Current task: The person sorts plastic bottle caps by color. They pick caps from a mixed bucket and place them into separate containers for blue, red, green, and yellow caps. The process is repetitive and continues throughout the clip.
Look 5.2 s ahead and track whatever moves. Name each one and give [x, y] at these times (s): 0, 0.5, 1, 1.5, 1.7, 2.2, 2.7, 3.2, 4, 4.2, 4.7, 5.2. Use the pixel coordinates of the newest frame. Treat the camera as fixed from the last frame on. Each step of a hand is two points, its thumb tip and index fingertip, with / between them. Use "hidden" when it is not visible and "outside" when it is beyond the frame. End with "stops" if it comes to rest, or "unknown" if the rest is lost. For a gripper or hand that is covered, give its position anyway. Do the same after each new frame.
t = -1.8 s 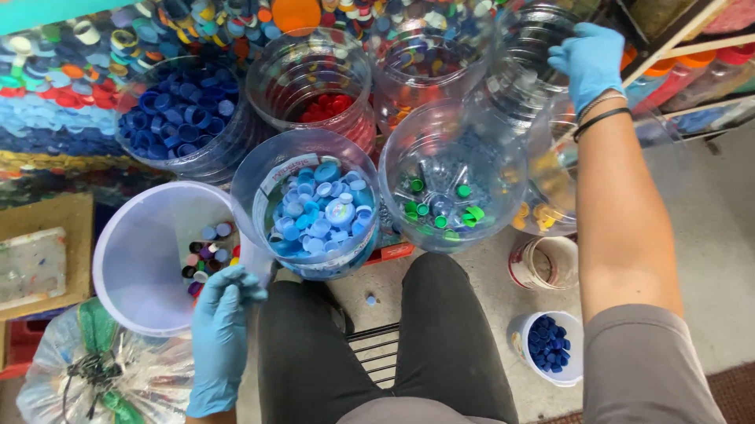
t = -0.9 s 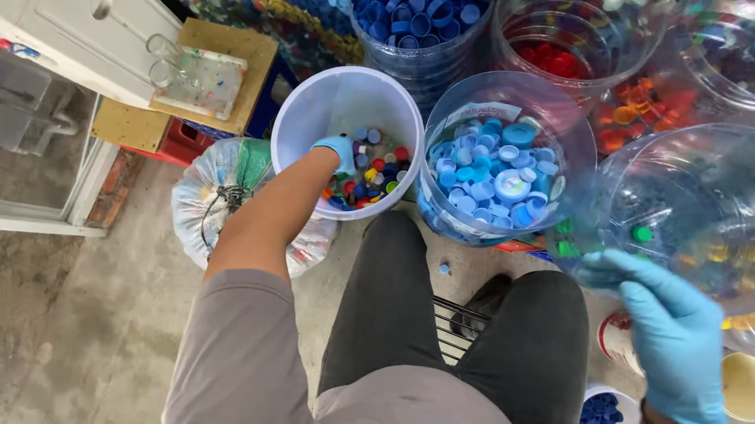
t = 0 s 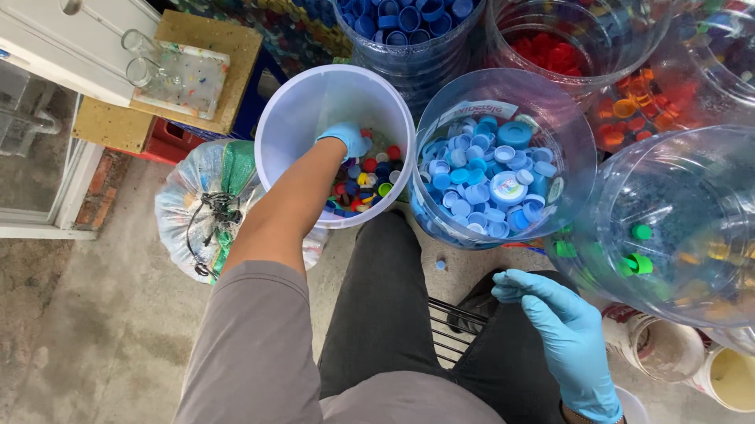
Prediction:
white bottle cap: hidden hidden hidden hidden hidden hidden [501, 137] [501, 152] [512, 190] [512, 197] [502, 197] [506, 198]
left hand: [369, 144]/[357, 141] [346, 153]/[345, 156] [364, 154]/[365, 148] [371, 137]/[359, 147] [394, 146]/[387, 146] [474, 142]/[475, 114] [475, 104]/[481, 97] [341, 155]/[338, 151] [340, 187]/[332, 178] [341, 177]/[331, 168] [342, 183]/[329, 172] [343, 180]/[333, 174]
right hand: [523, 299]/[510, 275] [520, 301]/[507, 276] [507, 303]/[494, 276] [450, 268]/[452, 228] [401, 224]/[423, 166] [431, 156]/[455, 119] [494, 137]/[493, 130] [503, 147]/[504, 138] [518, 200]/[518, 181] [519, 205]/[518, 184] [510, 209]/[513, 185] [509, 214]/[514, 189]

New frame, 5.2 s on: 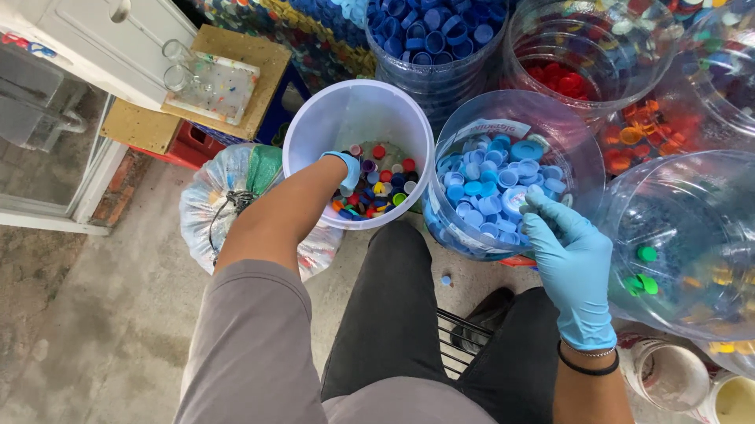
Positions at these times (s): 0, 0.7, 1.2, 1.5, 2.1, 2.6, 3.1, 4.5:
white bottle cap: [346, 190] [354, 160] [526, 189] [718, 171] hidden hidden hidden hidden
left hand: [362, 187]/[352, 180] [358, 166]/[351, 163] [540, 206]/[541, 200] [552, 210]/[566, 182] [389, 154]/[395, 144] [371, 151]/[359, 142] [379, 177]/[371, 168] [384, 166]/[384, 164]
right hand: [527, 217]/[531, 195] [513, 215]/[523, 193] [511, 207]/[540, 172] [715, 172]/[733, 169] outside outside [578, 267]/[583, 235] [466, 255]/[470, 225]

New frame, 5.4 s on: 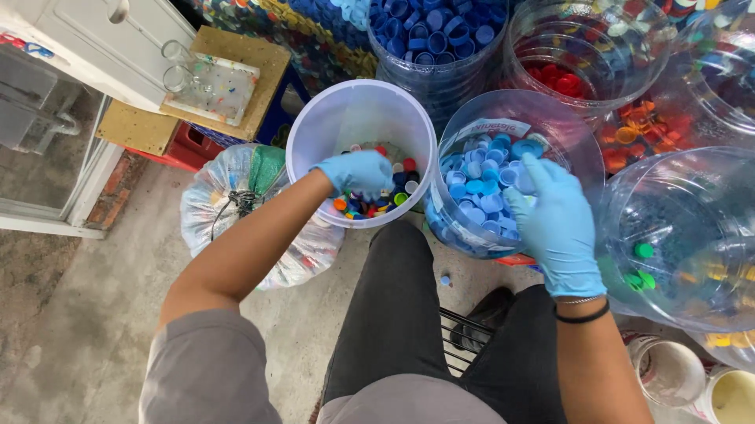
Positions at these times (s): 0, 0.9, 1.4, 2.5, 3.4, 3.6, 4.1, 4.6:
white bottle cap: hidden hidden hidden [387, 140] [710, 168] outside hidden hidden
left hand: [388, 188]/[387, 188] [388, 214]/[406, 161] [377, 154]/[380, 153] [388, 149]/[395, 139] [453, 187]/[463, 164] [417, 161]/[423, 148] [364, 153]/[364, 149] [367, 171]/[367, 164]
right hand: [512, 192]/[521, 156] [524, 217]/[535, 189] [517, 219]/[528, 189] [500, 217]/[511, 190] [700, 172]/[715, 154] outside outside [578, 272]/[585, 234]

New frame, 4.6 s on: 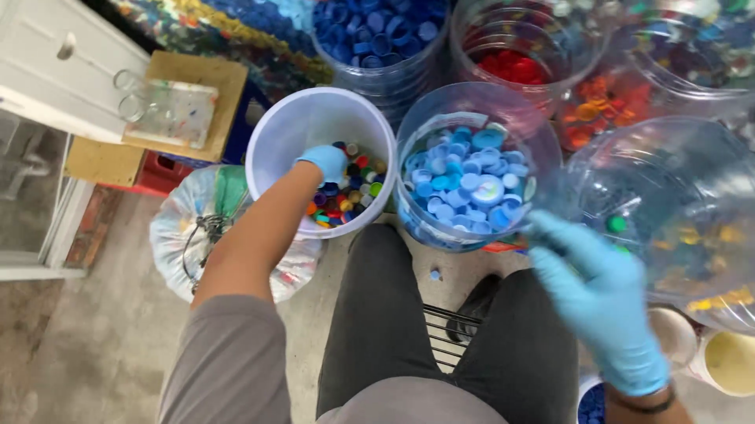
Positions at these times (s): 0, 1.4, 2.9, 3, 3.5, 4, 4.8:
left hand: [337, 175]/[338, 168] [360, 167]/[360, 165] [326, 191]/[327, 185] [334, 186]/[332, 182] [357, 194]/[349, 182] [352, 180]/[344, 179] [455, 229]/[451, 211]
right hand: [534, 253]/[537, 215] [390, 221]/[389, 193] outside outside [540, 268]/[544, 229] [497, 273]/[501, 235] [442, 229]/[456, 216]

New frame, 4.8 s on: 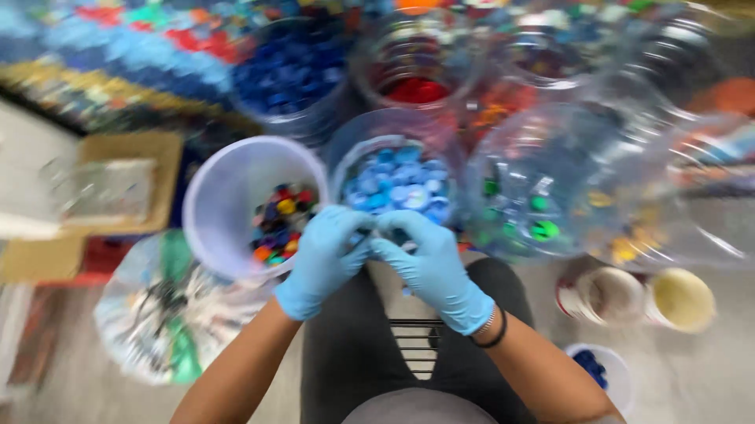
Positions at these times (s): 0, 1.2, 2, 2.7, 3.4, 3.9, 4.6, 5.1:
left hand: [385, 239]/[377, 224] [279, 214]/[286, 208] [300, 216]/[307, 199] [288, 217]/[299, 208] [304, 213]/[302, 201] [297, 196]/[292, 189] [376, 213]/[384, 200] [269, 190]/[272, 185]
right hand: [372, 241]/[380, 227] [612, 127]/[600, 108] [435, 282]/[427, 261] [432, 282]/[424, 265] [430, 284]/[423, 266] [427, 284]/[423, 259] [383, 211]/[383, 177] [679, 71]/[707, 65]

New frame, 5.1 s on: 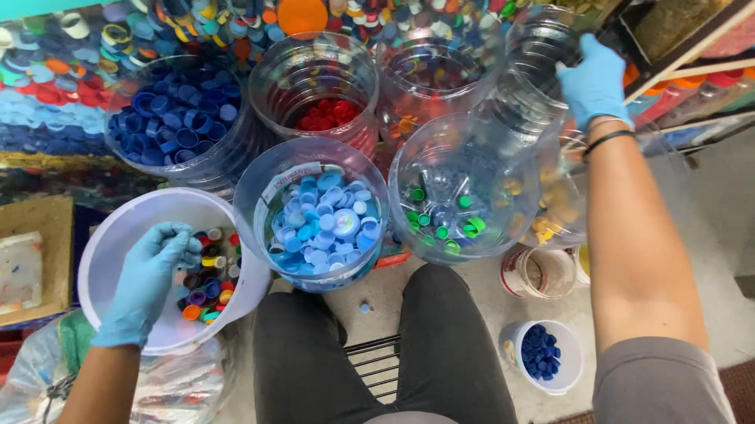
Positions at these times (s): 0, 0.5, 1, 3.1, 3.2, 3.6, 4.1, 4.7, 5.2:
white bottle cap: hidden hidden hidden hidden hidden hidden hidden [321, 237] [547, 61]
left hand: [187, 240]/[190, 233] [203, 243]/[203, 240] [226, 245]/[227, 236] [214, 255]/[217, 253] [224, 254]/[228, 249] [243, 255]/[250, 235] [239, 264]/[239, 257] [333, 242]/[326, 237] [242, 231]/[245, 219]
right hand: [556, 63]/[576, 56] [487, 132]/[483, 121] [410, 276]/[401, 248] unknown

